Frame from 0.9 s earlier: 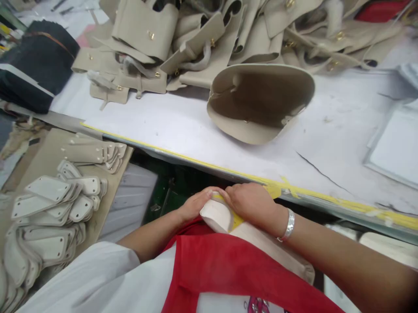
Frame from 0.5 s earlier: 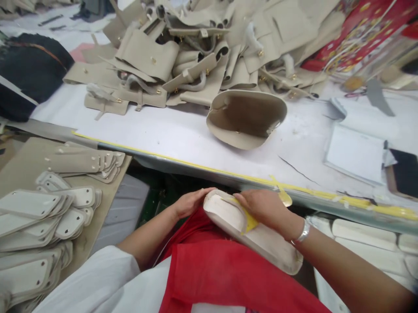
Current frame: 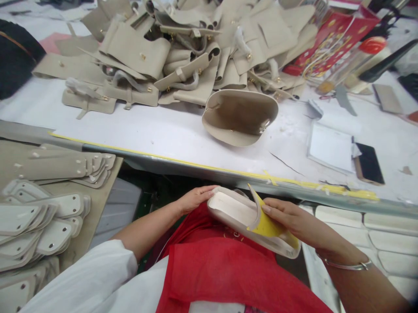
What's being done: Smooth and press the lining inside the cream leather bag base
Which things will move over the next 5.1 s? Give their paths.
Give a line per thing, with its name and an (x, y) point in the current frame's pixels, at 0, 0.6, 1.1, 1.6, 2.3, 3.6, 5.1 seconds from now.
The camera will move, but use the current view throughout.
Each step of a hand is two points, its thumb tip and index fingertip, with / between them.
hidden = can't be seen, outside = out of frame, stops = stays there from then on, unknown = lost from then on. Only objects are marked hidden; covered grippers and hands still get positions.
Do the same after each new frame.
cream leather bag base: (253, 222) (252, 223) (250, 226) (253, 225) (259, 224) (263, 221) (263, 225)
yellow forked scraper tool: (266, 221) (233, 235) (218, 239) (207, 236) (210, 232) (216, 231) hidden
left hand: (214, 192)/(220, 188) (216, 196)/(219, 189) (218, 197)/(222, 188) (221, 197)/(224, 189) (225, 193)/(225, 187) (219, 181)/(228, 185) (237, 186)/(225, 191)
right hand: (261, 206)/(259, 217) (237, 231)/(237, 231) (225, 232)/(228, 241) (215, 228)/(215, 232) (221, 223)/(220, 231) (226, 220)/(225, 230) unknown

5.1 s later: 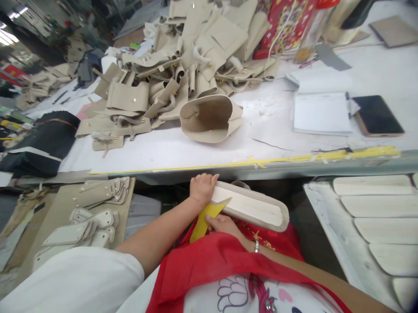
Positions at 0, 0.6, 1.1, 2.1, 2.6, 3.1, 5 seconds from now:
cream leather bag base: (248, 206) (237, 208) (232, 208) (222, 210) (216, 205) (209, 203) (204, 212)
yellow forked scraper tool: hidden (205, 223) (197, 217) (182, 160) (179, 180) (184, 178) (179, 187)
left hand: (216, 176)/(211, 184) (192, 190)/(198, 184) (194, 193)/(200, 186) (184, 193)/(194, 191) (191, 187)/(205, 189) (190, 195)/(193, 186) (188, 196)/(193, 190)

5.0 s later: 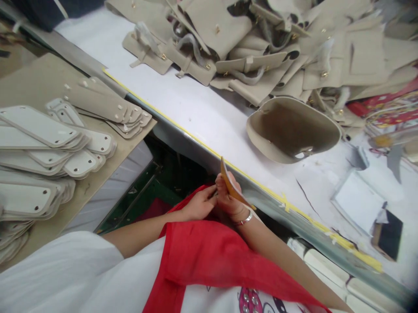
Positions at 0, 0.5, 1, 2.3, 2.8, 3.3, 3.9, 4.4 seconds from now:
cream leather bag base: (239, 230) (232, 229) (231, 226) (228, 232) (256, 232) (256, 240) (257, 241) (254, 237)
yellow forked scraper tool: (233, 188) (257, 177) (233, 179) (249, 176) (236, 182) (327, 184) (321, 201) (321, 201)
left hand: (222, 195)/(226, 190) (222, 194)/(225, 190) (218, 193)/(220, 198) (218, 195)/(223, 196) (217, 193)/(219, 199) (228, 196)/(223, 195) (234, 196)/(235, 190) (236, 194)/(234, 190)
right hand: (217, 180)/(215, 184) (243, 171)/(236, 178) (219, 175)/(216, 180) (234, 172)/(229, 179) (221, 179)/(218, 183) (313, 191)/(318, 192) (311, 238)/(304, 227) (297, 258)/(278, 245)

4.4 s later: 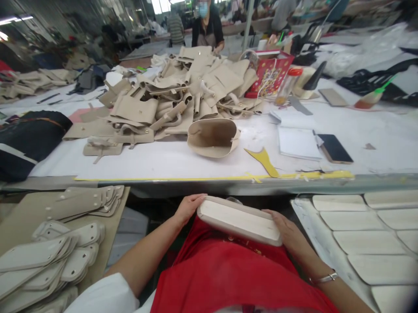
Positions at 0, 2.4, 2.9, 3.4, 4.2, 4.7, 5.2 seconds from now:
cream leather bag base: (240, 220) (237, 202) (203, 200) (240, 221) (236, 222) stops
left hand: (205, 198)/(207, 196) (221, 193)/(225, 188) (226, 218)/(237, 209) (226, 229)/(231, 197) (200, 198)/(205, 195) (200, 202)/(205, 196) (203, 205)/(206, 197)

